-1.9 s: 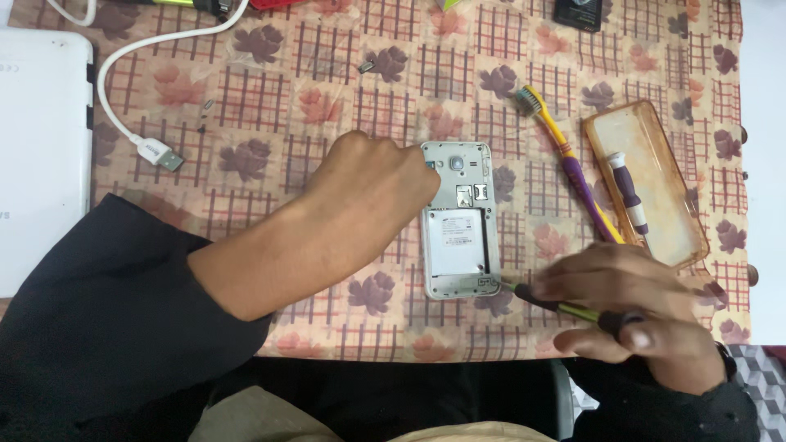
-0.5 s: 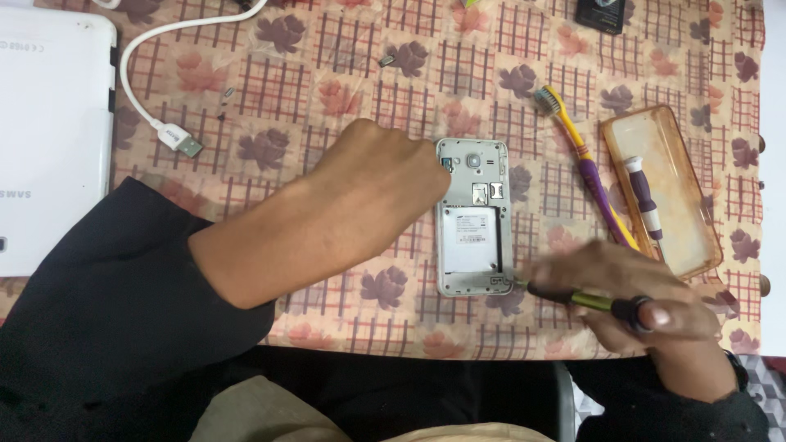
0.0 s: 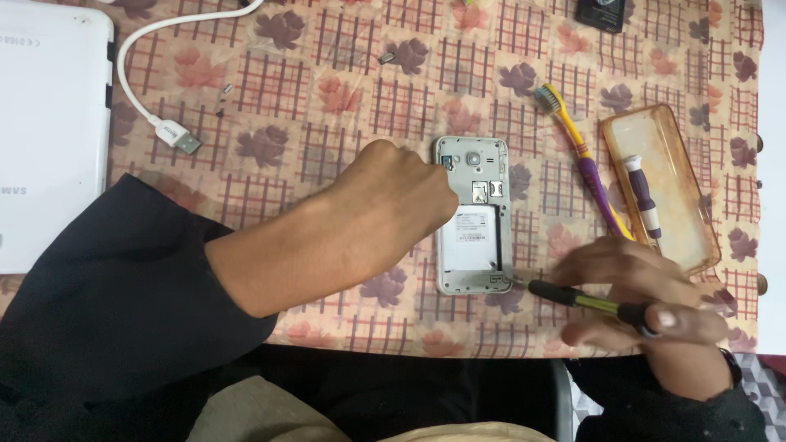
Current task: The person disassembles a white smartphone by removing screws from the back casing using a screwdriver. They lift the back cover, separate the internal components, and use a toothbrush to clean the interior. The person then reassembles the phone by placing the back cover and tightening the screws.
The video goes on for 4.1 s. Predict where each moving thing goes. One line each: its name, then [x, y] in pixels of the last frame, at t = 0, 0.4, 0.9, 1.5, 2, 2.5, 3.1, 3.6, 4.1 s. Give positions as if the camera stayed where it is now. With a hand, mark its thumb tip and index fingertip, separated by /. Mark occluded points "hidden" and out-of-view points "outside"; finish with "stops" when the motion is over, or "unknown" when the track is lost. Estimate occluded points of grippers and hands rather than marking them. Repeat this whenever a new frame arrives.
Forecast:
green and black precision screwdriver: [582, 300] [583, 298] [584, 300] [572, 313] [585, 293] [612, 300] [628, 313] [623, 314] [619, 318]
left hand: [384, 216]/[387, 222] [393, 205]/[393, 212] [382, 220]/[387, 219] [383, 213]/[388, 220] [386, 204]/[396, 203] [484, 226]/[460, 228] [509, 281]/[496, 261] [505, 279]/[503, 263] [492, 256]/[492, 261]
right hand: [584, 315]/[565, 286] [618, 307]/[578, 291] [556, 315]/[586, 296] [621, 315]/[539, 291] [631, 299]/[560, 294] [624, 321]/[613, 295] [754, 349]/[601, 285] [735, 345]/[597, 287] [720, 349]/[596, 294]

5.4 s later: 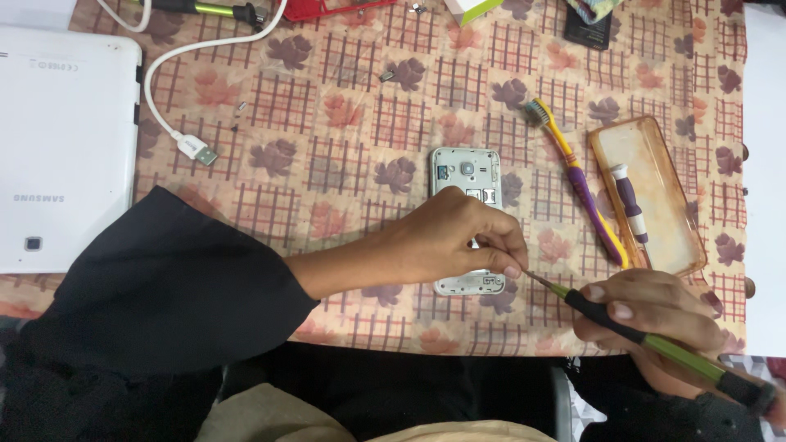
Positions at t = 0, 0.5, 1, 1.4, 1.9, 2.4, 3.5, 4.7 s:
green and black precision screwdriver: [646, 340] [653, 346] [645, 347] [639, 352] [584, 309] [544, 326] [510, 297] [500, 295]
left hand: [514, 276]/[516, 266] [518, 285]/[519, 275] [513, 284]/[516, 279] [517, 286]/[518, 278] [510, 216]/[502, 214] [412, 186]/[412, 185] [388, 182]/[409, 176] [399, 175]/[417, 166]
right hand: [594, 322]/[626, 298] [594, 332]/[641, 309] [583, 343]/[626, 315] [700, 386]/[609, 323] [662, 315]/[554, 294] [604, 323]/[512, 307] [551, 297]/[488, 289] [546, 295]/[482, 289]

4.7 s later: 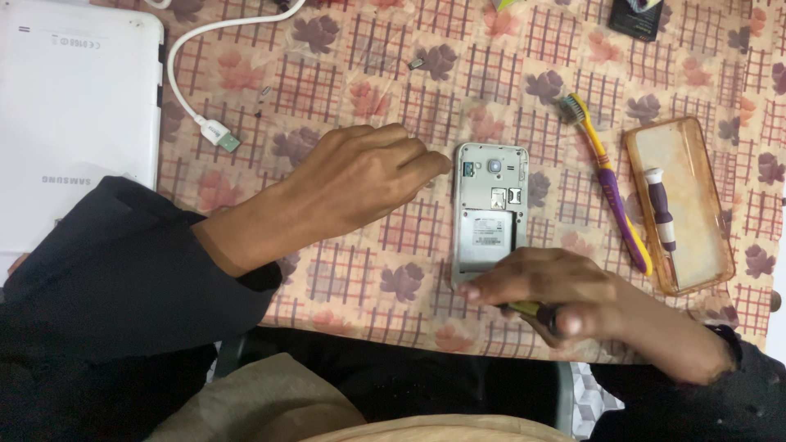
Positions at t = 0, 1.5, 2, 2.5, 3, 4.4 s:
green and black precision screwdriver: [517, 306] [522, 307] [520, 312] [529, 323] [574, 308] [559, 348]
left hand: [419, 167]/[439, 159] [424, 180]/[440, 173] [430, 199]/[439, 188] [438, 201]/[458, 191] [443, 218]/[482, 189] [451, 271]/[490, 241]
right hand: [567, 313]/[498, 296] [557, 329]/[506, 305] [559, 340]/[510, 310] [541, 362]/[507, 303] [675, 340]/[518, 283] [685, 394]/[521, 309]

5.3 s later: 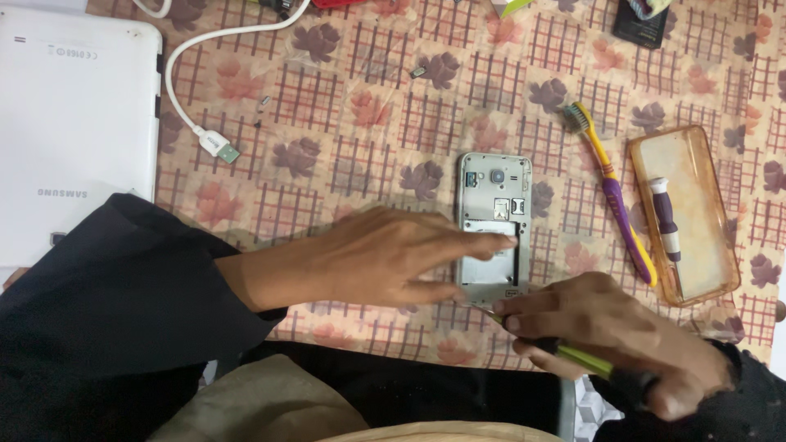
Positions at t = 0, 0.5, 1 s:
green and black precision screwdriver: [562, 350] [563, 336] [549, 342]
left hand: [464, 287]/[506, 236] [425, 207]/[425, 182] [429, 218]/[426, 193]
right hand: [646, 396]/[522, 334] [621, 353]/[528, 326] [596, 365]/[511, 327]

